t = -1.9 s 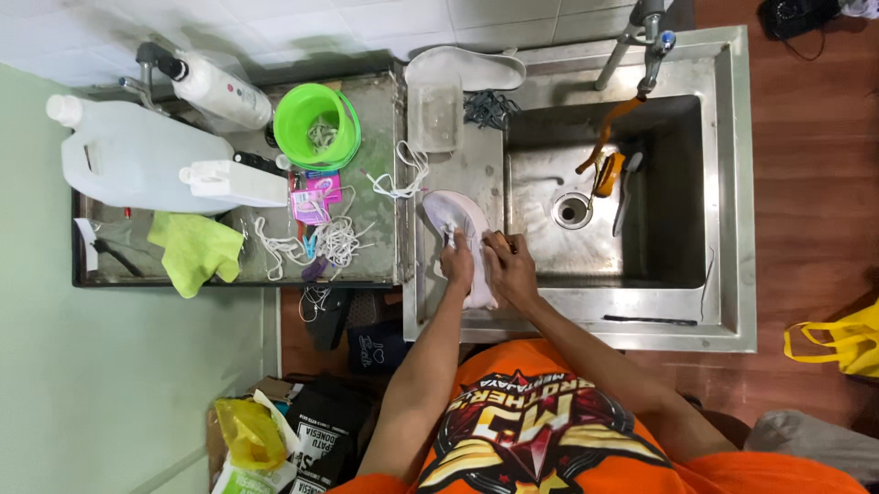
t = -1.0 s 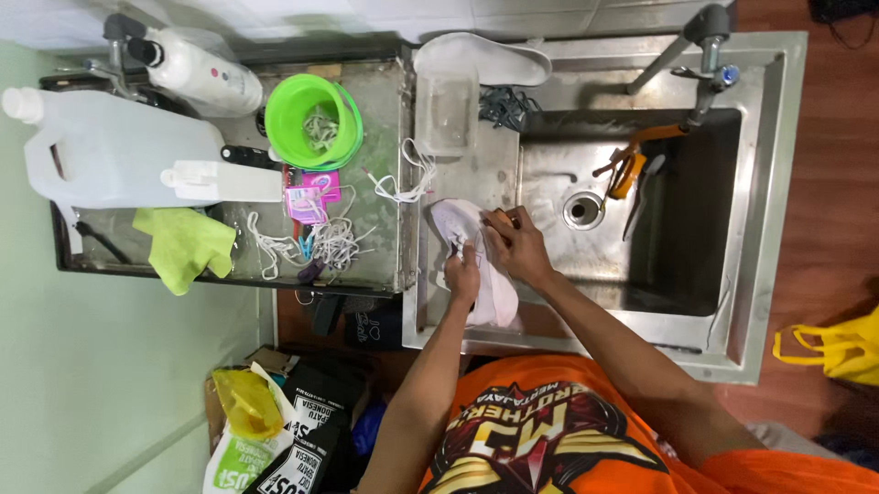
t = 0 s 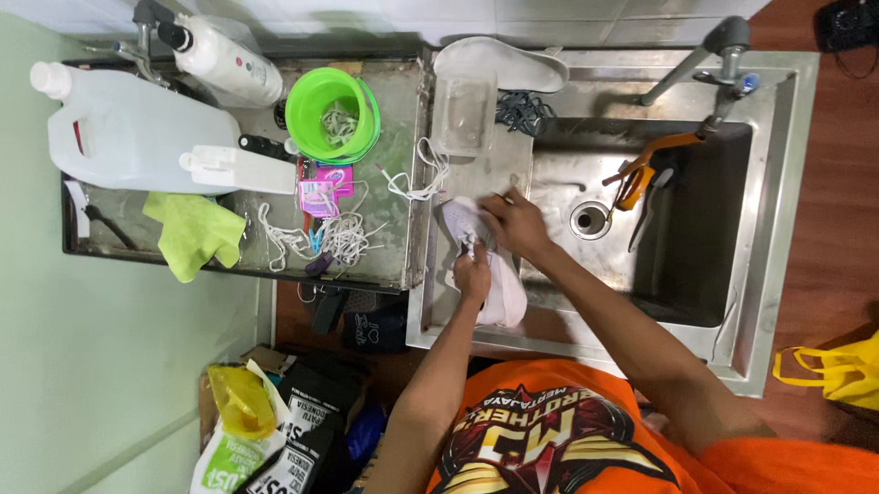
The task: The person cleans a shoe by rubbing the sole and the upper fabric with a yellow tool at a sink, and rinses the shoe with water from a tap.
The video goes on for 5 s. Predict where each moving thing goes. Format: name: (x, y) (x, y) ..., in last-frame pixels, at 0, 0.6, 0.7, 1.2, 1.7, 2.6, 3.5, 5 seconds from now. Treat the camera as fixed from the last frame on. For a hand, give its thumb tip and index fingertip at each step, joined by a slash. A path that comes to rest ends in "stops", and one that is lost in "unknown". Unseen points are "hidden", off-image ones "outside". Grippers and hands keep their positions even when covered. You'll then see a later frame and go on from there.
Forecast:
yellow-brown wooden scrub brush: (500, 203) (454, 170) (442, 178) (508, 201) (526, 244) (550, 296) (557, 312) (543, 299)
left hand: (480, 241)/(479, 259) (481, 241)/(479, 260) (479, 237)/(476, 255) (477, 243)/(477, 258) (479, 238)/(486, 255) (482, 254)/(481, 268) (489, 255)/(491, 266) (483, 259)/(480, 271)
right hand: (481, 214)/(477, 202) (442, 177)/(434, 169) (430, 191)/(425, 186) (485, 203)/(487, 186) (505, 244)/(506, 228) (536, 300)/(548, 287) (541, 322)/(536, 308) (527, 303)/(525, 287)

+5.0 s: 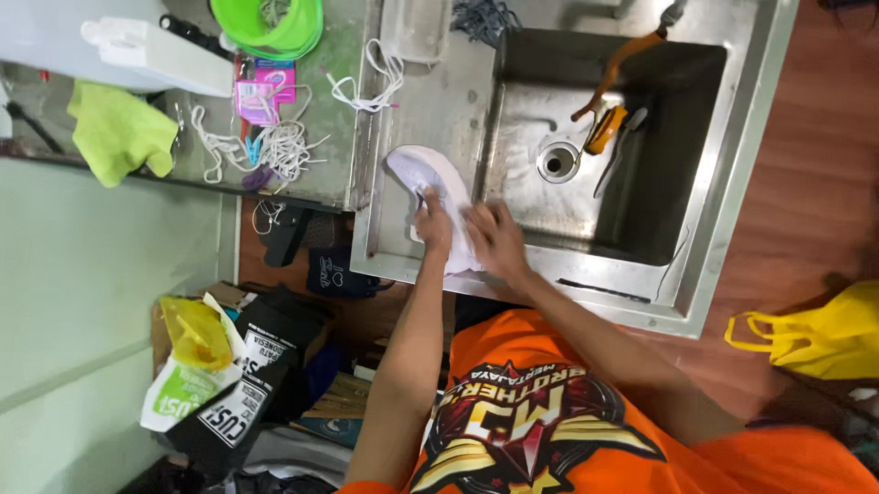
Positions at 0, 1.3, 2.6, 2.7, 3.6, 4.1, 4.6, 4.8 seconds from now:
pale lavender sneaker: (444, 204) (456, 216) (453, 226) (451, 228) (455, 227) (454, 231) (452, 237) (452, 239)
yellow-brown wooden scrub brush: (483, 220) (496, 209) (537, 241) (532, 206) (515, 198) (525, 207) (544, 239) (515, 221)
left hand: (433, 183)/(433, 201) (470, 211)/(446, 202) (503, 211)/(494, 225) (505, 214)/(496, 227) (499, 219)/(491, 237) (494, 240)/(488, 258) (493, 252)/(486, 270) (493, 254)/(489, 272)
right hand: (467, 223)/(467, 206) (473, 218)/(473, 196) (523, 241)/(533, 221) (522, 205)/(531, 189) (502, 201)/(493, 192) (516, 209)/(509, 196) (534, 239)/(527, 221) (501, 219)/(494, 205)

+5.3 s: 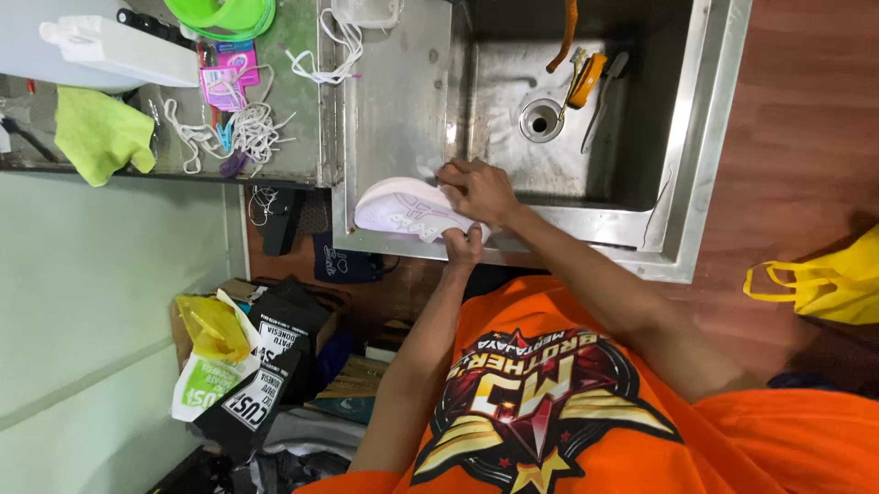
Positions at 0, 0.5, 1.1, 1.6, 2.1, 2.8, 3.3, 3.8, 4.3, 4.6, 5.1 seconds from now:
pale lavender sneaker: (422, 211) (427, 213) (423, 215) (413, 217) (431, 217) (461, 151) (536, 135) (514, 112) (512, 138) (507, 147) (499, 148)
yellow-brown wooden scrub brush: (455, 177) (451, 181) (471, 190) (351, 174) (511, 212) (552, 144) (610, 131) (601, 139) (606, 155) (604, 140) (580, 127)
left hand: (476, 224)/(473, 229) (479, 234)/(477, 236) (471, 236)/(469, 242) (473, 240)/(473, 248) (475, 237)/(470, 238) (461, 144)/(462, 149) (505, 128)/(517, 133) (472, 107)/(492, 89) (465, 130)/(498, 104) (465, 138)/(493, 107) (471, 142)/(488, 137)
right hand: (442, 189)/(435, 176) (442, 189)/(432, 176) (457, 195)/(449, 181) (358, 186)/(345, 178) (499, 215)/(492, 199) (537, 147)/(548, 121) (593, 143)/(617, 116) (568, 160)/(579, 141) (577, 169)/(587, 147) (588, 151)/(584, 130) (553, 155)/(561, 128)

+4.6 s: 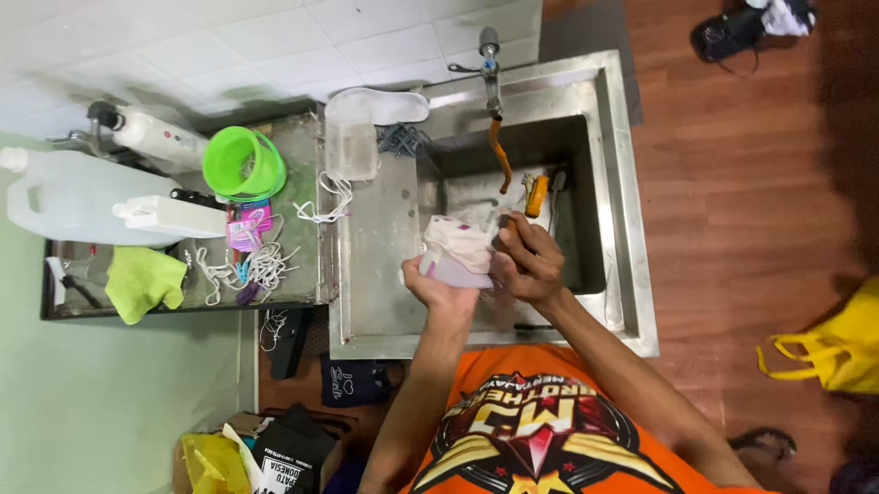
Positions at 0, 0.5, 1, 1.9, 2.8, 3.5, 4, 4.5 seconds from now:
pale lavender sneaker: (459, 252) (449, 253) (443, 247) (426, 250) (449, 281) (435, 303) (454, 316) (414, 289)
yellow-brown wooden scrub brush: (510, 237) (488, 231) (474, 252) (499, 250) (498, 256) (472, 255) (480, 255) (487, 256)
left hand: (423, 249)/(445, 225) (426, 251)/(440, 247) (423, 244)/(437, 242) (473, 280)/(468, 284) (428, 259)/(456, 248) (410, 276)/(437, 261) (410, 290)/(443, 286) (369, 284)/(392, 264)
right hand: (502, 246)/(492, 233) (475, 252)/(473, 233) (457, 274)/(453, 265) (473, 270)/(463, 261) (491, 276)/(478, 255) (469, 290)/(453, 276) (478, 281)/(465, 273) (475, 285)/(470, 258)

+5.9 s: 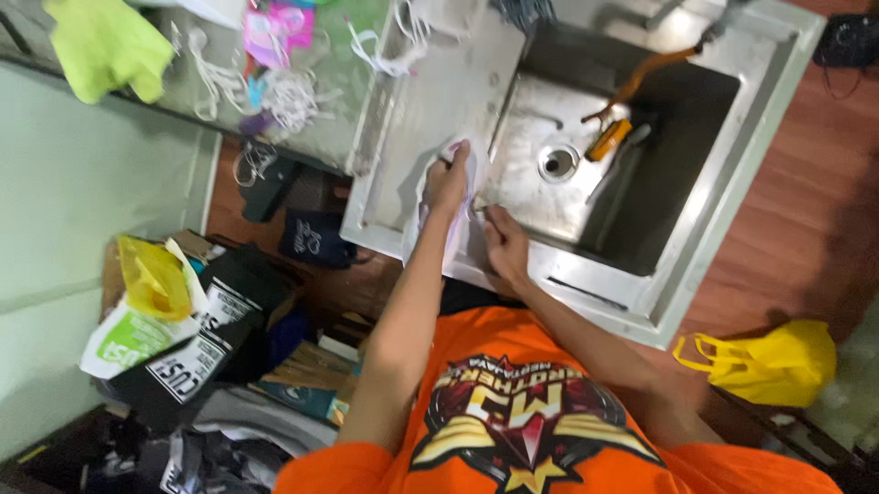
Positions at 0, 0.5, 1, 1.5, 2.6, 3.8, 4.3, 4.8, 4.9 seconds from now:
yellow-brown wooden scrub brush: (485, 214) (463, 196) (460, 185) (472, 182) (482, 122) (487, 199) (497, 218) (492, 188) (489, 193)
left hand: (469, 142)/(464, 162) (430, 115)/(432, 138) (423, 139)/(432, 147) (429, 133)/(431, 158) (439, 138)/(445, 164) (446, 137)/(456, 163) (421, 140)/(430, 154) (423, 142)/(433, 147) (423, 148)/(422, 150)
right hand: (486, 223)/(490, 204) (450, 208)/(462, 183) (449, 196)/(447, 177) (460, 194)/(460, 175) (469, 130)/(469, 115) (476, 204)/(482, 184) (484, 224)/(485, 206) (472, 188)/(473, 178) (479, 202)/(481, 188)

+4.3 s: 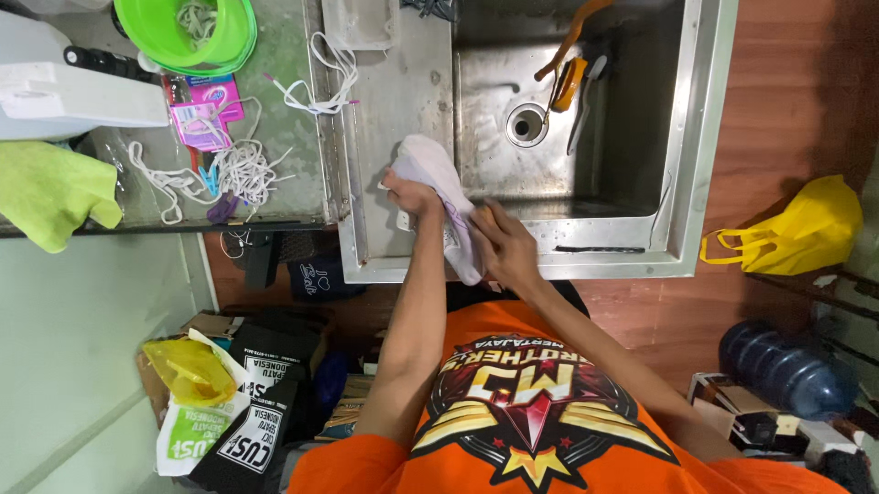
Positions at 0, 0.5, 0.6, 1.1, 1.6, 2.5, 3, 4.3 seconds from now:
yellow-brown wooden scrub brush: (485, 220) (469, 194) (468, 200) (486, 244) (471, 229) (467, 217) (479, 265) (516, 185)
left hand: (385, 166)/(398, 173) (387, 164)/(399, 163) (389, 167)/(389, 170) (381, 168)/(393, 170) (383, 166)/(399, 171) (398, 176)/(388, 166) (374, 175)/(364, 169) (445, 185)/(450, 198)
right hand: (474, 229)/(469, 212) (450, 202)/(448, 190) (461, 213)/(458, 197) (479, 260)/(471, 245) (465, 239)/(457, 225) (460, 229)/(452, 215) (474, 280)/(470, 268) (508, 195)/(506, 176)

